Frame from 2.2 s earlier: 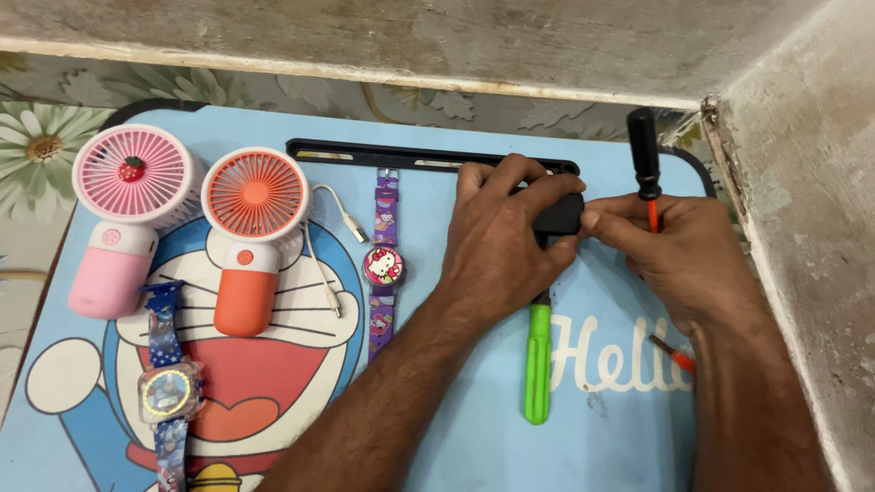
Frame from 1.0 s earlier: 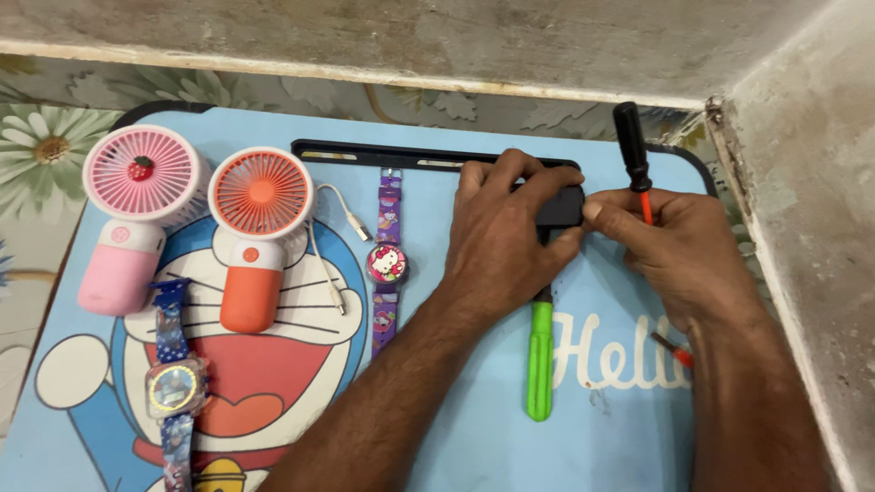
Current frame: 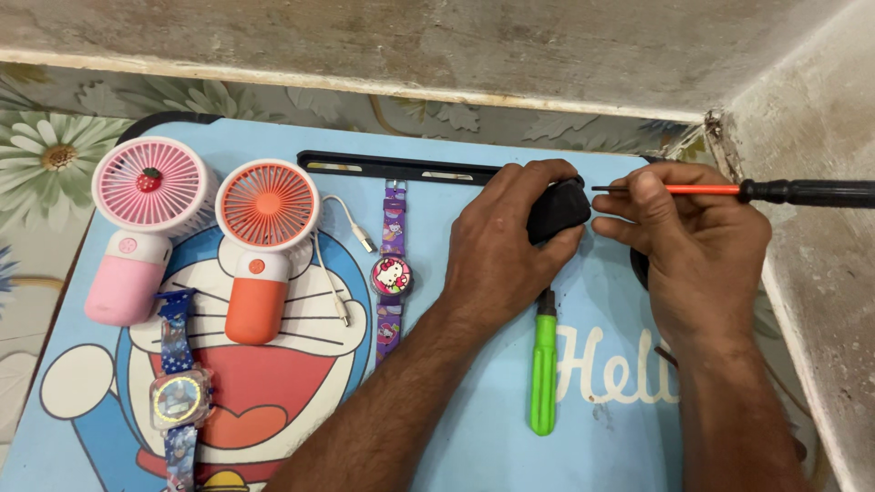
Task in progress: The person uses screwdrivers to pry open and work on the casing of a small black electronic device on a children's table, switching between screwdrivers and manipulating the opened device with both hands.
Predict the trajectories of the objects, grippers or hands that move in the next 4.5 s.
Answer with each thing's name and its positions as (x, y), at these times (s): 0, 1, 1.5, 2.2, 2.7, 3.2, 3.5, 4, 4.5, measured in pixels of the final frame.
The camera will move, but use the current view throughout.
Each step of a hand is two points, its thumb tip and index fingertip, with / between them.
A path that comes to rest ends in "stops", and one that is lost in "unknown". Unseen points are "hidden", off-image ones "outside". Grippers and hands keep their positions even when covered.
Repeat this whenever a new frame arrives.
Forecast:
black-handled screwdriver with orange shaft: (740, 191) (698, 210) (654, 220) (688, 202) (719, 159) (716, 181) (687, 185) (666, 194) (659, 194)
left hand: (577, 231)/(569, 174) (574, 232)/(567, 173) (569, 235)/(570, 180) (572, 238)/(565, 178) (581, 237)/(572, 174) (578, 239)/(572, 177) (576, 240)/(570, 179) (576, 246)/(568, 182) (568, 247)/(564, 192)
right hand: (644, 174)/(632, 177) (601, 190)/(602, 190) (593, 199)/(588, 196) (605, 187)/(590, 196) (637, 186)/(703, 156) (689, 157)/(678, 169) (654, 161)/(694, 155) (639, 194)/(778, 143) (695, 187)/(750, 146)

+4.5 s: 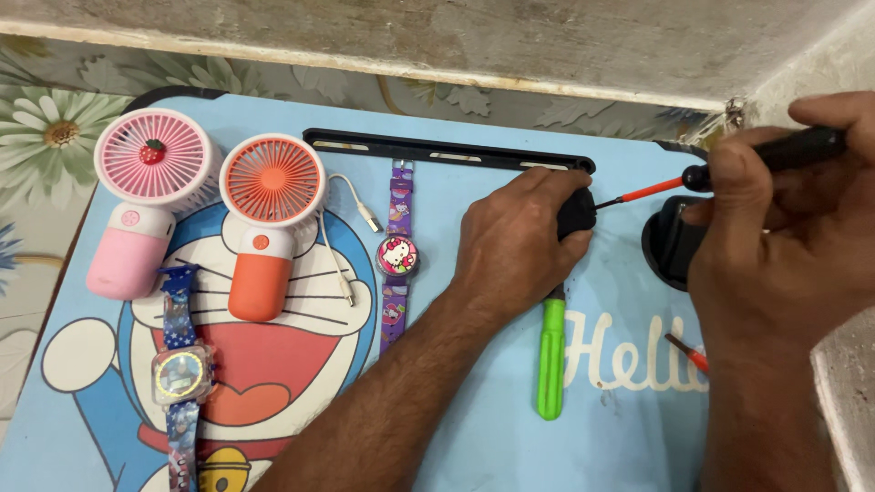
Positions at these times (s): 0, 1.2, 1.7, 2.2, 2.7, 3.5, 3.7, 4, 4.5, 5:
black-handled screwdriver with orange shaft: (685, 180) (684, 196) (817, 191) hidden hidden hidden hidden hidden hidden hidden
left hand: (583, 236)/(581, 179) (581, 233)/(579, 178) (596, 233)/(597, 175) (597, 241)/(609, 180) (591, 238)/(608, 183) (588, 244)/(604, 184) (591, 241)/(605, 180) (605, 246)/(605, 183) (601, 248)/(608, 203) (600, 250)/(609, 204)
right hand: (724, 173)/(787, 129) (702, 163)/(752, 162) (843, 152)/(832, 145) (625, 215)/(626, 208) (614, 220)/(613, 209) (615, 223)/(612, 215) (615, 222)/(615, 214) (608, 224)/(607, 219) (610, 233)/(609, 225) (609, 233)/(606, 229)

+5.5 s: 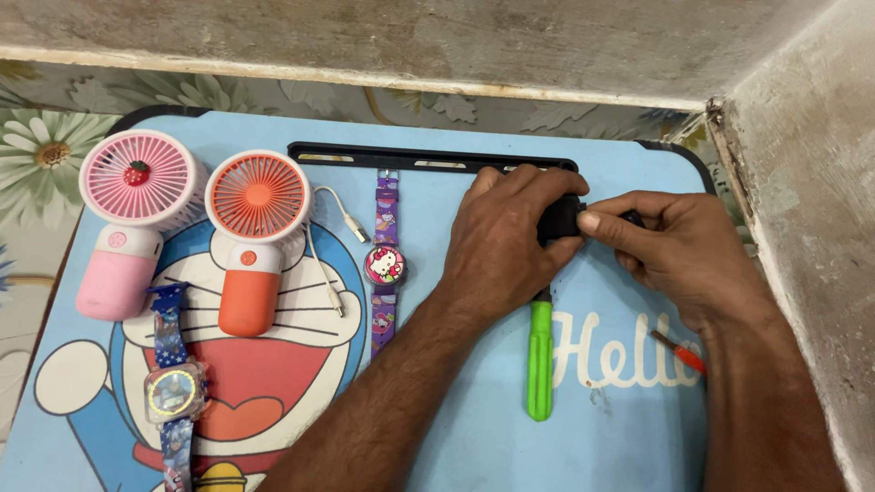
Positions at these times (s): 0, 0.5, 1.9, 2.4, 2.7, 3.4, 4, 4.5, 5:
right hand: (590, 226)/(589, 225) (587, 225)/(588, 223) (594, 205)/(599, 191) (584, 226)/(586, 200) (610, 186)/(598, 186) (588, 207)/(582, 203) (601, 214)/(594, 208) (611, 212)/(600, 209) (604, 213)/(595, 213)

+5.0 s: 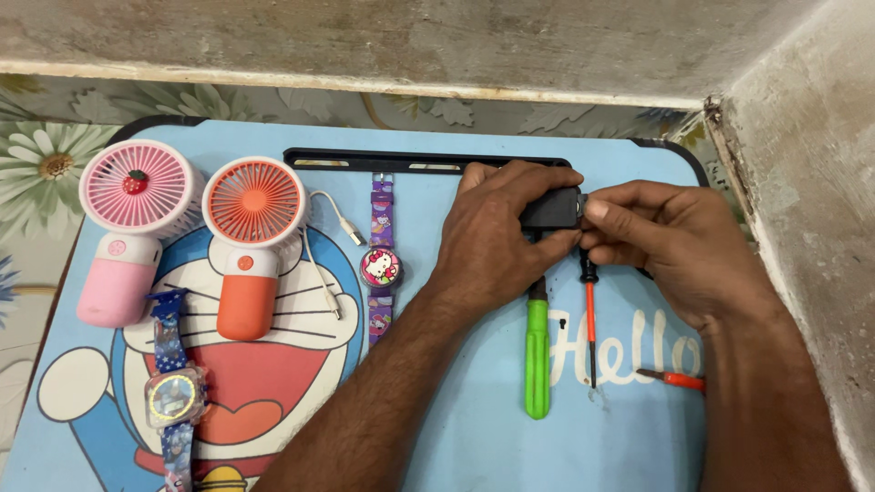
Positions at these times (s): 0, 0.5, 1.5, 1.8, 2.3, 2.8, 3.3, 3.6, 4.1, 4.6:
tiny black plastic piece: (563, 323) (563, 323) (551, 320) (581, 317) (629, 312) (678, 307) hidden hidden hidden hidden
left hand: (574, 239)/(574, 179) (579, 246)/(575, 186) (561, 223)/(558, 171) (563, 226)/(558, 171) (562, 225)/(556, 170) (564, 229)/(562, 174) (567, 232)/(562, 176) (565, 228)/(563, 176) (566, 237)/(566, 181) (573, 237)/(568, 181)
right hand: (596, 211)/(588, 210) (597, 212)/(592, 217) (570, 337)/(565, 319) (568, 291)/(583, 286) (699, 249)/(722, 244) (664, 199)/(689, 203) (573, 196)/(569, 194) (577, 196)/(571, 199) (584, 205)/(579, 205) (576, 202)/(572, 202)

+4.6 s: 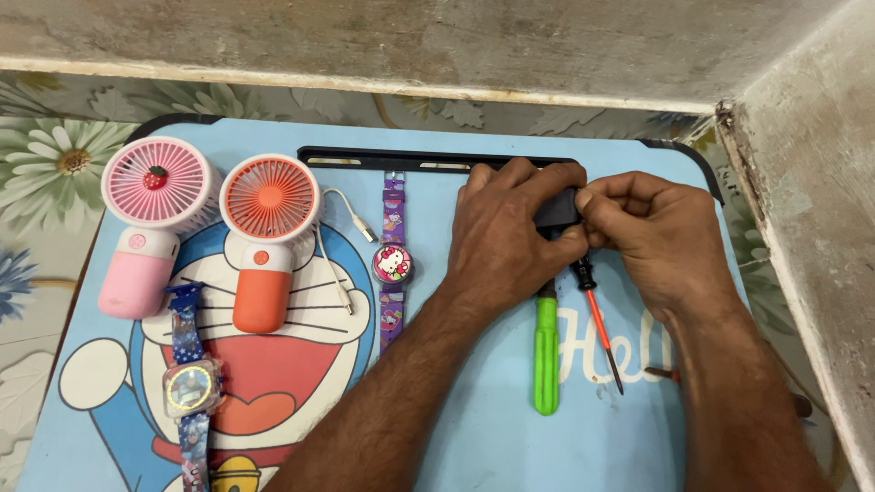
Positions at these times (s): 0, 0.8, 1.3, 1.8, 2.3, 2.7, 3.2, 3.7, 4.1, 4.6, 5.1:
right hand: (585, 201)/(581, 201) (583, 208)/(577, 209) (580, 204)/(574, 208) (584, 200)/(578, 200) (582, 202)/(576, 204) (580, 203)/(574, 209) (587, 195)/(575, 203) (580, 197)/(577, 209) (583, 194)/(575, 216) stops

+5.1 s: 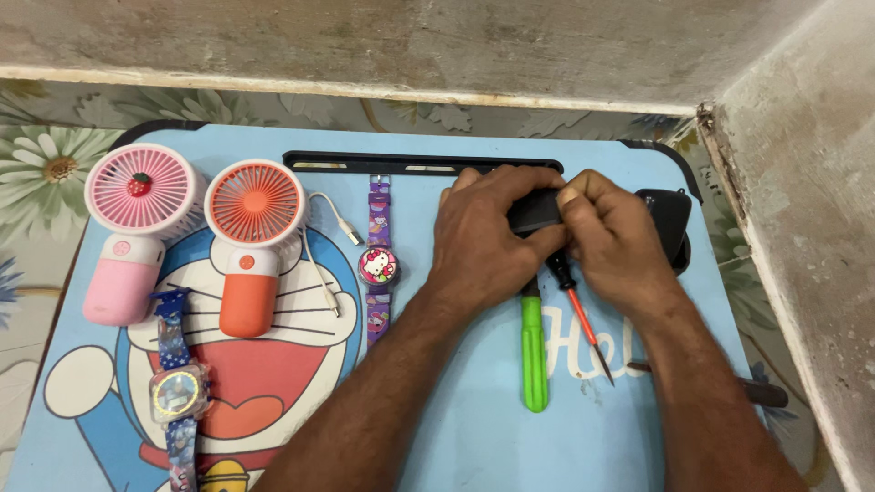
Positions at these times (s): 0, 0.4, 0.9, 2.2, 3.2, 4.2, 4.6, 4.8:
small black electronic device: (535, 212) (534, 190) (585, 207) (568, 214) (552, 208) (556, 211) stops
left hand: (564, 230)/(557, 179) (546, 213)/(541, 141) (542, 184)/(538, 155) (538, 189)/(526, 194) (520, 175)/(514, 184) (532, 176)/(516, 198) (529, 172)/(516, 195) (545, 171)/(518, 196)
right hand: (565, 195)/(558, 223) (553, 208)/(540, 195) (589, 175)/(572, 187) (534, 231)/(553, 176) (517, 217)/(536, 167) (527, 211)/(545, 168) stops

